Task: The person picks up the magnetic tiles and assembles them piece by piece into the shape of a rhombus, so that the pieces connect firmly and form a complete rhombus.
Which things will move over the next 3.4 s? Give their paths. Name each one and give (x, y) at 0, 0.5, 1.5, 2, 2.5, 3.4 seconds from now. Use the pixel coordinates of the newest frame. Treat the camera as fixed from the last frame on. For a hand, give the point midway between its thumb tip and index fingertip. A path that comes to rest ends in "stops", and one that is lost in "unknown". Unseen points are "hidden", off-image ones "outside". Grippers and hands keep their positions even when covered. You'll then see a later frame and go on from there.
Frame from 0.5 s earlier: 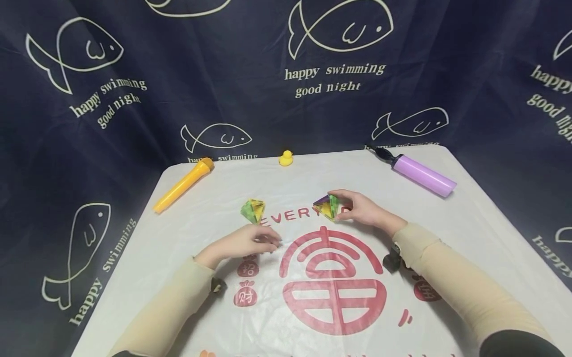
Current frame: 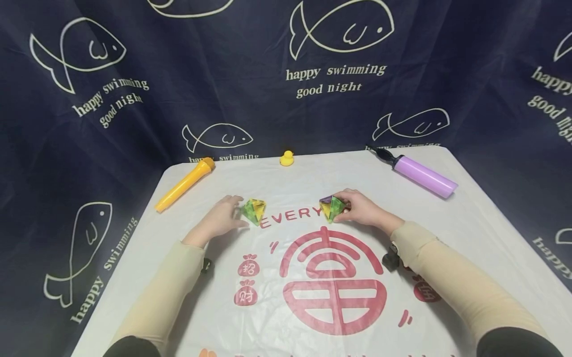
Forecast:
green and yellow magnetic tile piece: (254, 211) (258, 210) (301, 208) (306, 207) (308, 207) (311, 207)
green, yellow and purple magnetic tile piece: (332, 207) (333, 208) (325, 207) stops
left hand: (250, 214) (265, 213) (306, 206) (309, 207) stops
right hand: (338, 209) (339, 209) (332, 207) (329, 206) (330, 203) (332, 198)

